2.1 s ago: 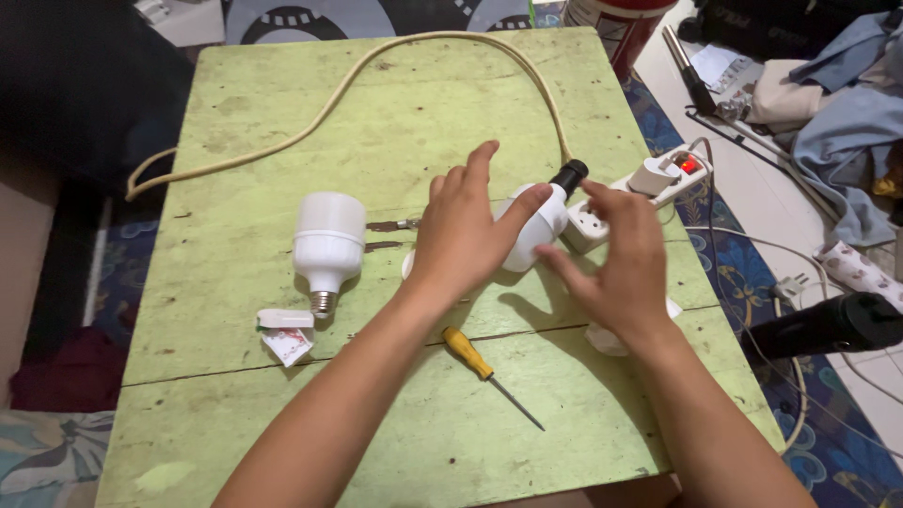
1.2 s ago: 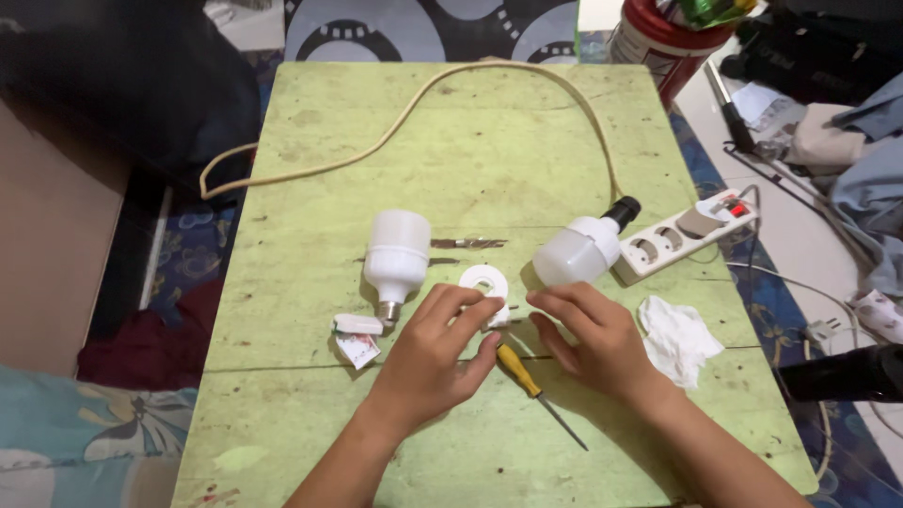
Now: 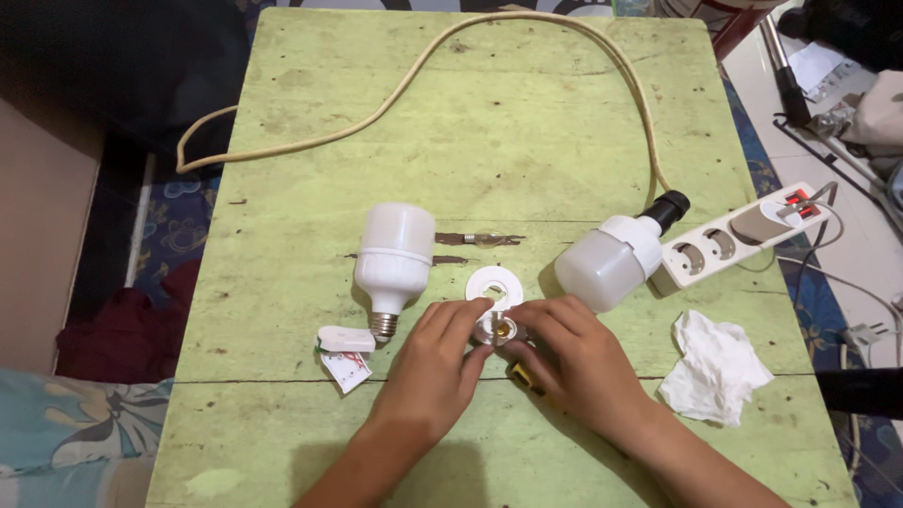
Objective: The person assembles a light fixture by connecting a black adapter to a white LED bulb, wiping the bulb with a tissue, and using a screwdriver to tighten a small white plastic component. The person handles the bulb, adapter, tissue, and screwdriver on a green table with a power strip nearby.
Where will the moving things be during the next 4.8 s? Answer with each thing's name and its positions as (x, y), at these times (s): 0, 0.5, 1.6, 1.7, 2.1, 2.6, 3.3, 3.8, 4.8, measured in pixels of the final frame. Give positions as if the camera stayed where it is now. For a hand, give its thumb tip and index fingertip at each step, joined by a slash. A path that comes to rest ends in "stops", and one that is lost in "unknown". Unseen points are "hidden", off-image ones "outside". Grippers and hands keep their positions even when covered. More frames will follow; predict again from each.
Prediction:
white plastic plug-in lamp adapter: (495, 327) (512, 334) (520, 336) (519, 338) (506, 323) (503, 324) (537, 369) (527, 374) (546, 395)
crumpled white tissue: (713, 368) (713, 368) (713, 368) (713, 368) (713, 368) (694, 357) (547, 380) (576, 378) (569, 379)
left hand: (486, 351)/(488, 304) (512, 360)/(508, 318) (502, 347)/(502, 307) (514, 366)/(509, 311) (500, 347)/(486, 285) (503, 345)/(488, 277) (516, 384)/(526, 330) (503, 385)/(520, 337) (510, 393)/(554, 369)
right hand: (512, 351)/(512, 317) (530, 353)/(528, 322) (535, 368)/(534, 315) (538, 365)/(537, 318) (561, 369)/(578, 308) (694, 384)/(707, 345) (578, 417)/(560, 397) (597, 415)/(586, 399) (591, 394)/(585, 373)

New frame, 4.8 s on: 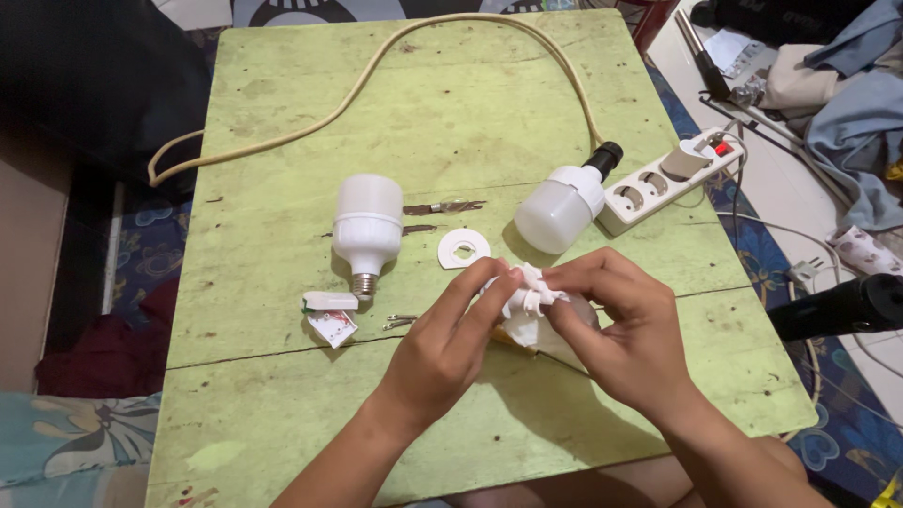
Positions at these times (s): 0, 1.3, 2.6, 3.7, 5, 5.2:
white plastic plug-in lamp adapter: (511, 294) (534, 321) (519, 304) (532, 322) stops
crumpled white tissue: (536, 303) (576, 315) (578, 297) (553, 304) (560, 308) (564, 309)
left hand: (483, 312)/(514, 270) (503, 324)/(534, 293) (473, 309)/(502, 278) (506, 322)/(526, 293) (506, 320)/(536, 295) (505, 321)/(535, 296)
right hand: (553, 301)/(545, 282) (568, 310)/(557, 296) (588, 303)/(560, 284) (566, 309)/(542, 286) (558, 308)/(544, 299) (558, 303)/(546, 296)

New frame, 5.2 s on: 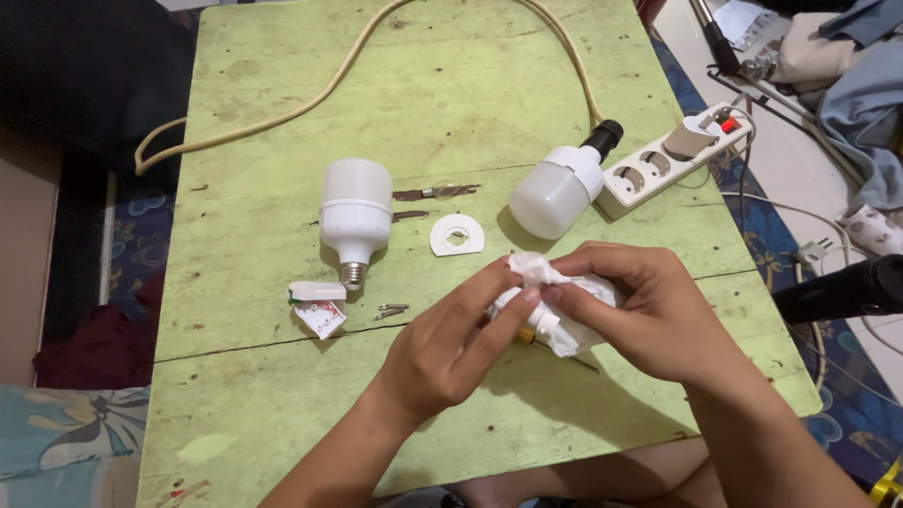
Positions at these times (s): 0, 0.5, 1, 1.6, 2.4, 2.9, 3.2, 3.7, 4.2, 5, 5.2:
white plastic plug-in lamp adapter: (531, 312) (503, 283) (516, 292) (511, 275) (518, 274) (520, 275) (520, 275) (522, 278) (528, 282) (517, 282) (517, 282)
crumpled white tissue: (562, 299) (602, 235) (576, 232) (559, 278) (550, 253) (557, 283) (562, 285) (559, 288) (583, 222) (547, 267) (547, 267)
left hand: (500, 312)/(530, 287) (477, 299)/(484, 248) (490, 298)/(501, 277) (500, 302)/(507, 275) (502, 289)/(510, 266) (510, 297)/(522, 274) (509, 305)/(521, 279) (511, 302)/(524, 279) (522, 304)/(527, 282) (487, 290)/(507, 254) (482, 289)/(505, 253)
right hand: (556, 293)/(544, 285) (616, 230)/(613, 217) (599, 229)/(585, 216) (545, 286)/(533, 263) (583, 245)/(555, 241) (549, 296)/(538, 274) (552, 297)/(539, 275) (560, 292)/(545, 282) (622, 222)/(583, 218) (541, 279)/(526, 258) (541, 277)/(527, 256)

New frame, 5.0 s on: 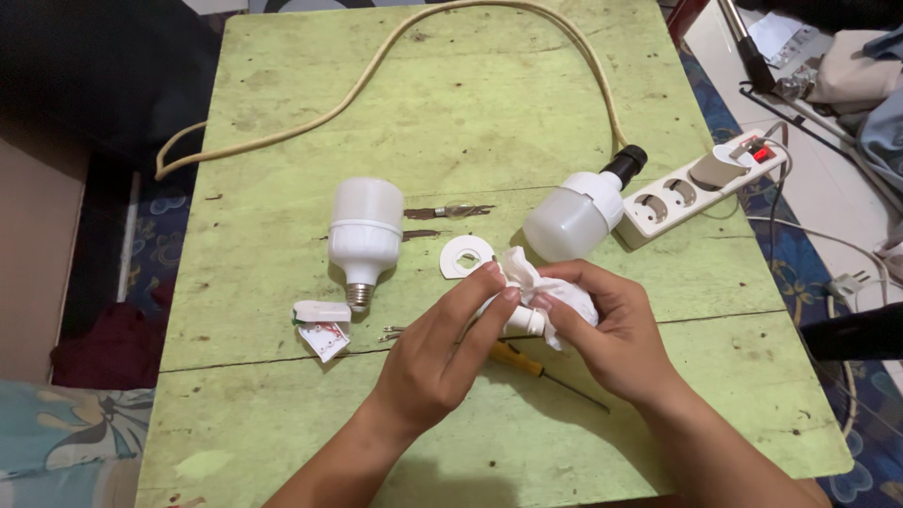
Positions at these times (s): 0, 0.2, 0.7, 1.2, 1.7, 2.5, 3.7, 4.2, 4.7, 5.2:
white plastic plug-in lamp adapter: (519, 313) (519, 313) (518, 309) (510, 307) (503, 305) (474, 273) (472, 268) (492, 291) (503, 291) (507, 296)
crumpled white tissue: (552, 296) (552, 296) (553, 294) (554, 300) (558, 284) (594, 271) (645, 294) stops
left hand: (489, 319)/(509, 285) (483, 317)/(507, 284) (473, 315)/(503, 281) (471, 317)/(500, 280) (490, 327)/(488, 279) (477, 300)/(456, 254) (463, 286)/(447, 246) (483, 314)/(471, 266) (478, 313)/(490, 268) (488, 319)/(497, 272)
right hand: (546, 306)/(532, 283) (547, 303)/(533, 281) (546, 304)/(532, 279) (542, 302)/(530, 282) (566, 280)/(549, 265) (646, 241)/(589, 224) (586, 270)/(601, 237) (512, 328)/(533, 279) (518, 328)/(537, 280) (526, 323)/(532, 286)

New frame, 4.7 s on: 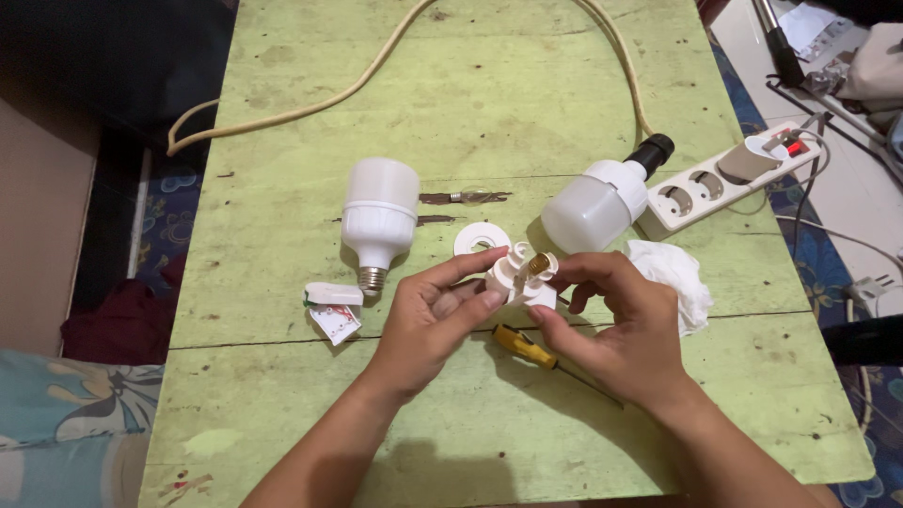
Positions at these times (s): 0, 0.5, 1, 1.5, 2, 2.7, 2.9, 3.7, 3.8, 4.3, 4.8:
left hand: (496, 298)/(509, 254) (507, 305)/(516, 259) (515, 313)/(514, 265) (517, 309)/(513, 264) (517, 318)/(516, 271) (512, 305)/(520, 255) (511, 303)/(518, 266) (512, 307)/(516, 268) (510, 303)/(514, 266) (513, 312)/(516, 273) (520, 322)/(522, 261)
right hand: (536, 315)/(558, 268) (544, 311)/(552, 273) (548, 304)/(545, 269) (547, 300)/(543, 272) (548, 306)/(541, 278) (545, 302)/(549, 274) (551, 304)/(548, 279) (551, 300)/(537, 269) (552, 301)/(538, 270) (551, 306)/(538, 277) (543, 317)/(529, 275)

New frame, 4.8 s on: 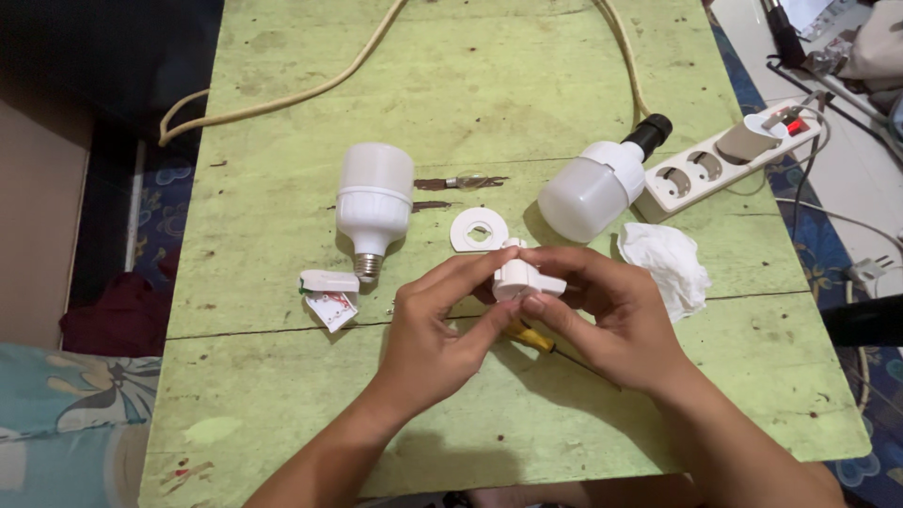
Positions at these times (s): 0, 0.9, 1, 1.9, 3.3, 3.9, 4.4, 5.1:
white plastic plug-in lamp adapter: (523, 278) (530, 279) (531, 281) (528, 295) (532, 328) (528, 304) (428, 226) (450, 225)
left hand: (516, 308)/(517, 245) (511, 308)/(515, 270) (513, 305)/(509, 272) (500, 327)/(513, 270) (523, 333)/(498, 360) (494, 305)/(510, 253) (403, 234)/(410, 201) (426, 231)/(434, 205)
right hand: (538, 303)/(524, 260) (530, 312)/(542, 270) (528, 322)/(546, 263) (543, 308)/(569, 270) (547, 342)/(592, 311) (561, 306)/(568, 262) (547, 259)/(548, 234) (501, 239)/(485, 226)

